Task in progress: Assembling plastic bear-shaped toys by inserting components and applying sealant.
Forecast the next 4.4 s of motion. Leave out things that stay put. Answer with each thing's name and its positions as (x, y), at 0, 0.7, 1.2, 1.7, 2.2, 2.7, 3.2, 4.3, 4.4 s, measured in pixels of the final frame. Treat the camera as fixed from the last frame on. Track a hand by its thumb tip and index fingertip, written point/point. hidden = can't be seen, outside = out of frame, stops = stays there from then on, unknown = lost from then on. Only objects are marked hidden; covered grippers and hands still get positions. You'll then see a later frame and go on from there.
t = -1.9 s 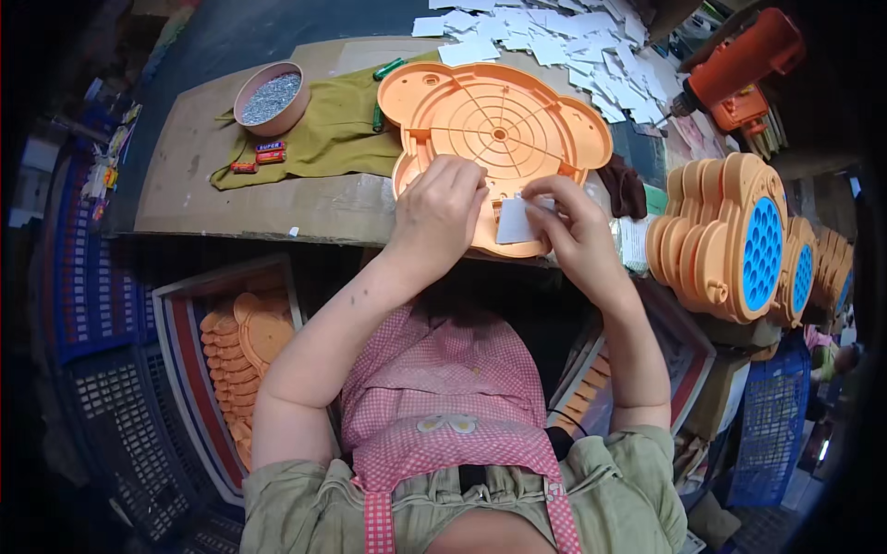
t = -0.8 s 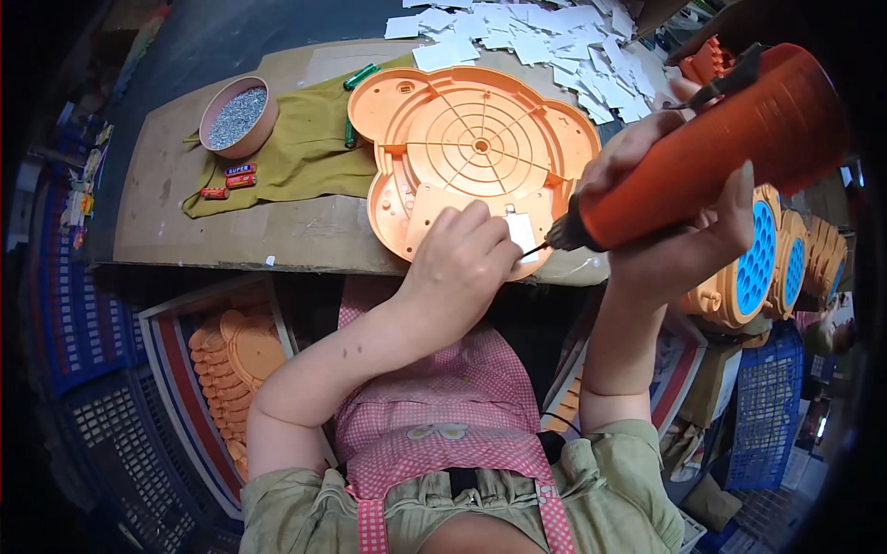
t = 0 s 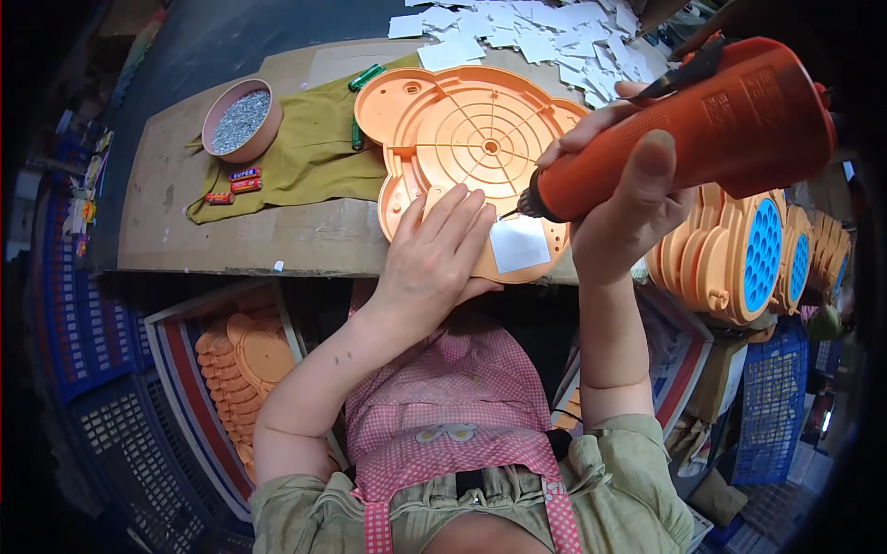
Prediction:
orange bear-shaped toy with blue disc: (482, 166) (495, 170) (495, 170) (534, 104) (523, 215) (752, 267) (763, 245) (769, 242) (767, 239)
orange electric screwdriver: (679, 138) (745, 105) (750, 56) stops
dark brown rag: (627, 198) (627, 198) (627, 198) (627, 198) (627, 198) (627, 198) (627, 198) (671, 222) (715, 187)
left hand: (491, 287)/(491, 211) (578, 410)/(598, 360) (525, 359)/(529, 321) (541, 268)/(491, 95) (474, 252)/(436, 169) (387, 280)/(390, 251) (257, 358)/(247, 349) (654, 212)/(661, 206) (699, 179)/(707, 175)
right hand: (643, 147)/(621, 93) (745, 103)/(729, 84) (642, 150)/(647, 123) (638, 156)/(638, 127) (624, 237)/(615, 215) (764, 357)/(760, 325) (756, 319)/(741, 315) (782, 219)/(799, 214) (780, 219)/(798, 214)

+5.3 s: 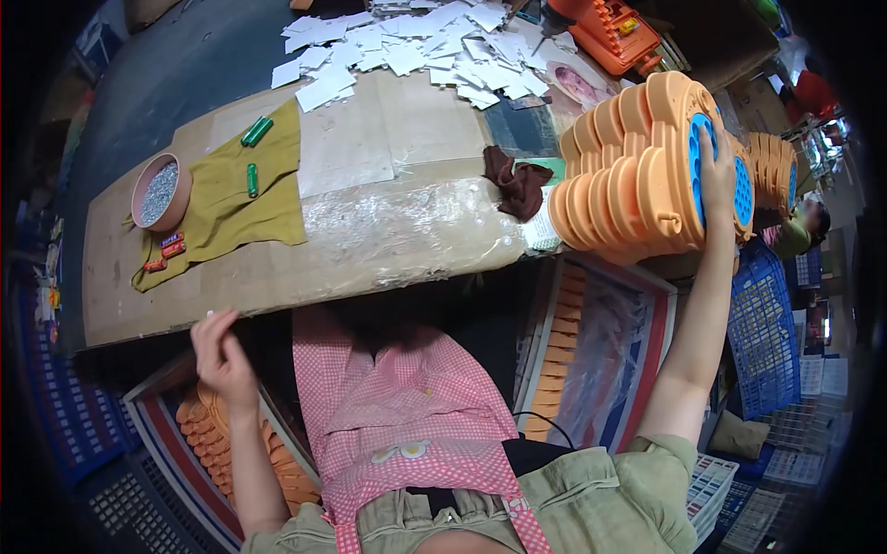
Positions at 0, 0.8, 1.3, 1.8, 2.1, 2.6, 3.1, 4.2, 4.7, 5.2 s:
orange bear-shaped toy with blue disc: (219, 409) (243, 406) (233, 414) (105, 402) (258, 198) (335, 189) (335, 189) (336, 193) (341, 201) (366, 217)
green batteries: (256, 147) (256, 147) (251, 137) (328, 123) (469, 177) (414, 266) (366, 247) (381, 254) hidden hidden
left hand: (225, 331)/(233, 317) (277, 398)/(256, 393) (264, 405)/(234, 403) (155, 412)/(128, 406) (296, 316)/(295, 248) (394, 289)/(401, 259) (336, 275)/(335, 259) (365, 289)/(362, 225) (198, 205)/(227, 182) (330, 235)/(271, 168)
right hand: (704, 133)/(714, 121) (285, 186)/(264, 178) (276, 131)/(258, 126) (341, 132)/(335, 125) (462, 188)/(451, 167) (409, 278)/(394, 258) (405, 234)/(382, 219) (411, 241)/(399, 199) (452, 174)/(449, 147) (445, 206)/(456, 173)

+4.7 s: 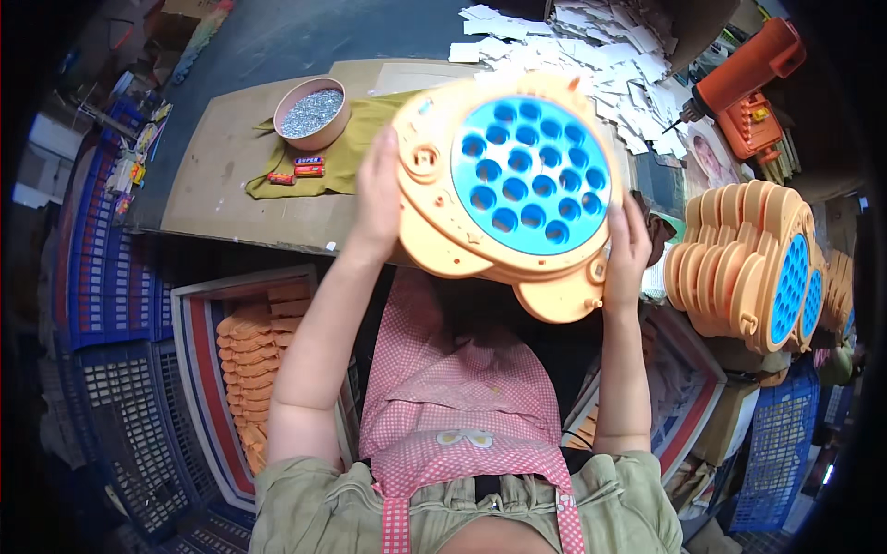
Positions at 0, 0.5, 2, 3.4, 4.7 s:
orange bear-shaped toy with blue disc: (513, 190) (521, 213) (517, 211) (518, 210) (417, 70)
left hand: (379, 136)/(409, 128) (487, 216)/(450, 133) (446, 128)/(455, 126) (436, 224)/(433, 191) (251, 115)/(309, 72)
right hand: (613, 206)/(612, 181) (590, 230)/(606, 205) (606, 227)/(607, 207) (606, 222)/(613, 209) (612, 132)/(615, 115)

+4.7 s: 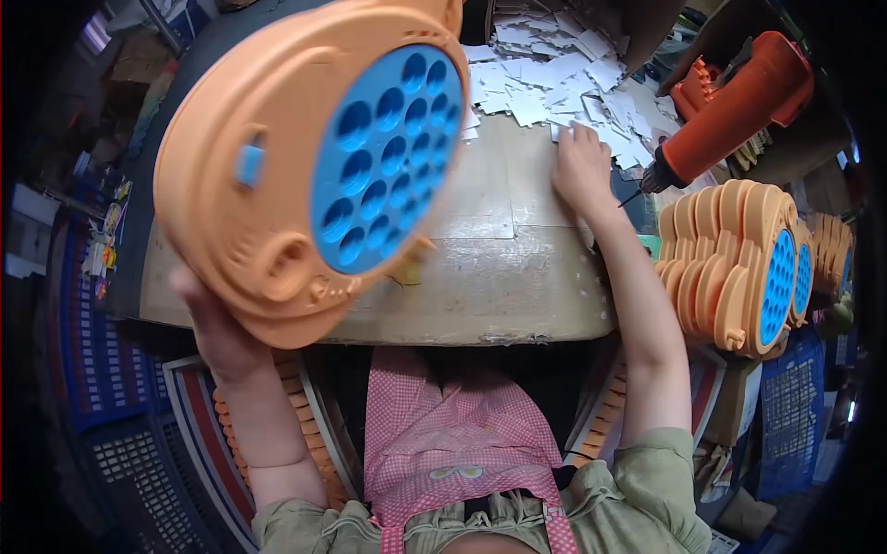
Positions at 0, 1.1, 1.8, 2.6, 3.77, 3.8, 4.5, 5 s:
orange bear-shaped toy with blue disc: (326, 166) (470, 241) (470, 241) (474, 237) (470, 237) (470, 237) (498, 214) (783, 274)
orange electric screwdriver: (732, 114) (732, 114) (732, 114) (670, 249) (681, 136) (683, 129) (737, 124) (737, 124)
white square battery cover: (564, 133) (509, 304) (501, 311) (513, 303) (528, 306) (528, 306) hidden hidden
left hand: (171, 271)/(221, 190) (248, 199)/(242, 192) (394, 276)/(403, 261) (504, 340)/(500, 331) (528, 331)/(504, 263) (532, 331)/(517, 266) (475, 390)/(443, 246) (313, 351)/(304, 328)
right hand: (564, 151)/(566, 132) (514, 298)/(504, 278) (587, 262)/(573, 240) (744, 304)/(607, 173) (679, 142)/(652, 127) (669, 137)/(651, 124) (602, 268)/(593, 236) (790, 371)/(788, 339)

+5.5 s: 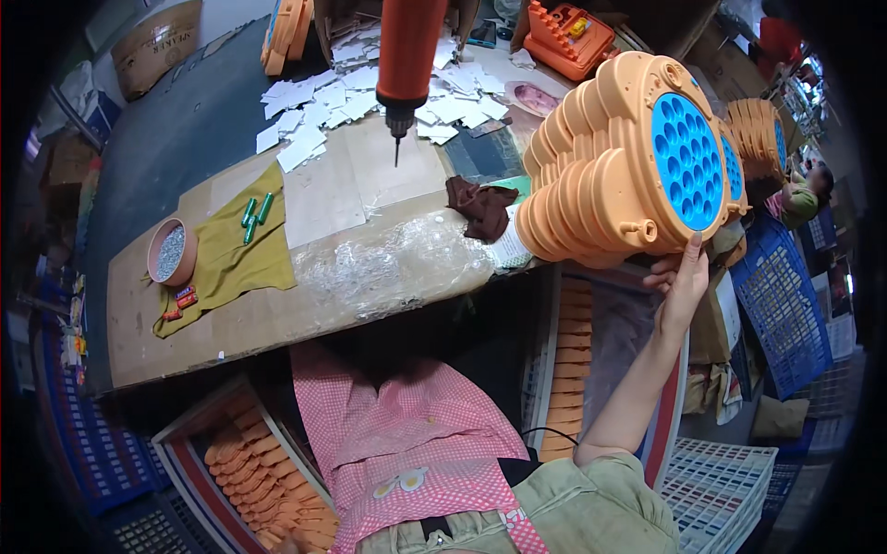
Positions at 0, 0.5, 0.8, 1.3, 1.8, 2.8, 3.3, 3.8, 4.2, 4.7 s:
orange bear-shaped toy with blue disc: hidden outside outside outside (171, 478) (323, 234) (323, 234) (323, 234) (326, 229) (334, 246)
green batteries: (255, 216) (255, 216) (252, 226) (262, 225) (260, 243) (348, 285) (362, 276) (360, 282) (361, 275) hidden
left hand: (271, 514)/(244, 521) (325, 540)/outside (349, 551)/outside outside (220, 484)/(185, 488) (323, 316)/(313, 302) (363, 313)/(349, 293) (358, 323)/(333, 272) (362, 313)/(356, 254) (217, 247)/(240, 230)
right hand: (693, 235)/(680, 233) (407, 223)/(394, 206) (275, 201)/(247, 196) (284, 210)/(274, 205) (276, 233)/(271, 232) (392, 272)/(365, 253) (387, 273)/(364, 260) (401, 311)/(374, 286) (400, 279)/(382, 232) (414, 215)/(412, 194)

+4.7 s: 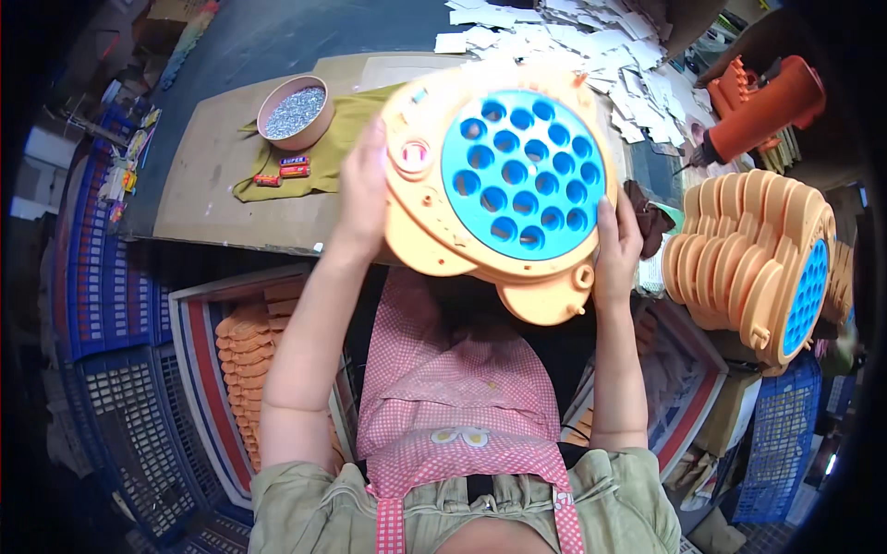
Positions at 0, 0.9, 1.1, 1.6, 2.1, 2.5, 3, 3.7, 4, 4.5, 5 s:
orange bear-shaped toy with blue disc: (504, 187) (507, 211) (506, 210) (510, 210) (505, 205) (500, 203) (517, 209) (434, 143) (457, 131) (468, 171) (483, 69)
white square battery cover: hidden hidden hidden hidden hidden hidden hidden hidden hidden (621, 112) (615, 212)
left hand: (375, 126)/(403, 121) (465, 164)/(438, 123) (443, 134)/(445, 123) (430, 115)/(443, 125) (538, 263)/(559, 235) (505, 246)/(499, 239) (371, 196)/(371, 188) (279, 115)/(334, 97) (300, 85)/(359, 67) (355, 119)/(399, 111) (494, 179)/(518, 62)
right hand: (601, 201)/(599, 177) (596, 212)/(601, 187) (599, 212)/(601, 187) (602, 211)/(600, 188) (601, 211)/(602, 188) (598, 208)/(602, 192) (607, 201)/(589, 186) (583, 150)/(559, 149) (620, 113)/(628, 103) (613, 108)/(617, 98) (635, 215)/(632, 197)

